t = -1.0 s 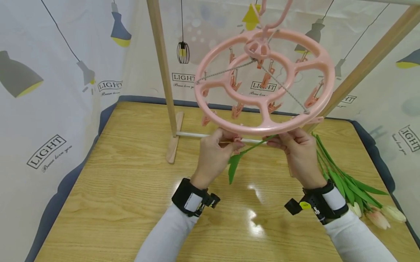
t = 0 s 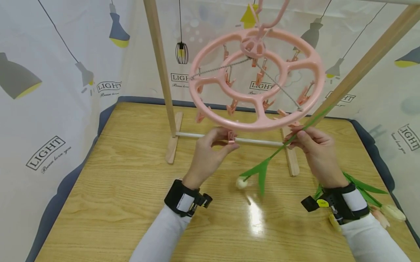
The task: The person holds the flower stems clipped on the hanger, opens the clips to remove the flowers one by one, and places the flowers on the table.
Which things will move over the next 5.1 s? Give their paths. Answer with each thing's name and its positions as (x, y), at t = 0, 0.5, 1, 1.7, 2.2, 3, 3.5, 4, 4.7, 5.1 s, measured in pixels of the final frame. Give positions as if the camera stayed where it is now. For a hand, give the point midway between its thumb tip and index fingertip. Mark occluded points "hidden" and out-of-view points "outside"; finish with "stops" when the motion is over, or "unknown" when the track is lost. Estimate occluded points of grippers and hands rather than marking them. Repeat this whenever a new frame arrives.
white tulip with green stem: (277, 151) (299, 150) (324, 147) (355, 142) (373, 143) (378, 156) (364, 166) (353, 167) (332, 169) hidden
left hand: (235, 140) (229, 134) (225, 131) stops
right hand: (291, 132) (312, 125) (341, 117) (368, 105) (377, 99) (361, 124) (357, 133) (344, 141) (326, 150) (325, 152)

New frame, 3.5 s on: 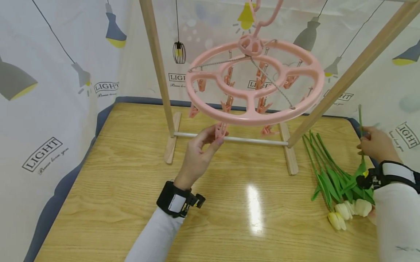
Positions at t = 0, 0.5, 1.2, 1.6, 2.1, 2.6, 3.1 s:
white tulip with green stem: (363, 164) (352, 166) (331, 167) hidden hidden hidden hidden
right hand: (355, 132) (342, 140) (325, 149) (323, 151) (313, 149) stops

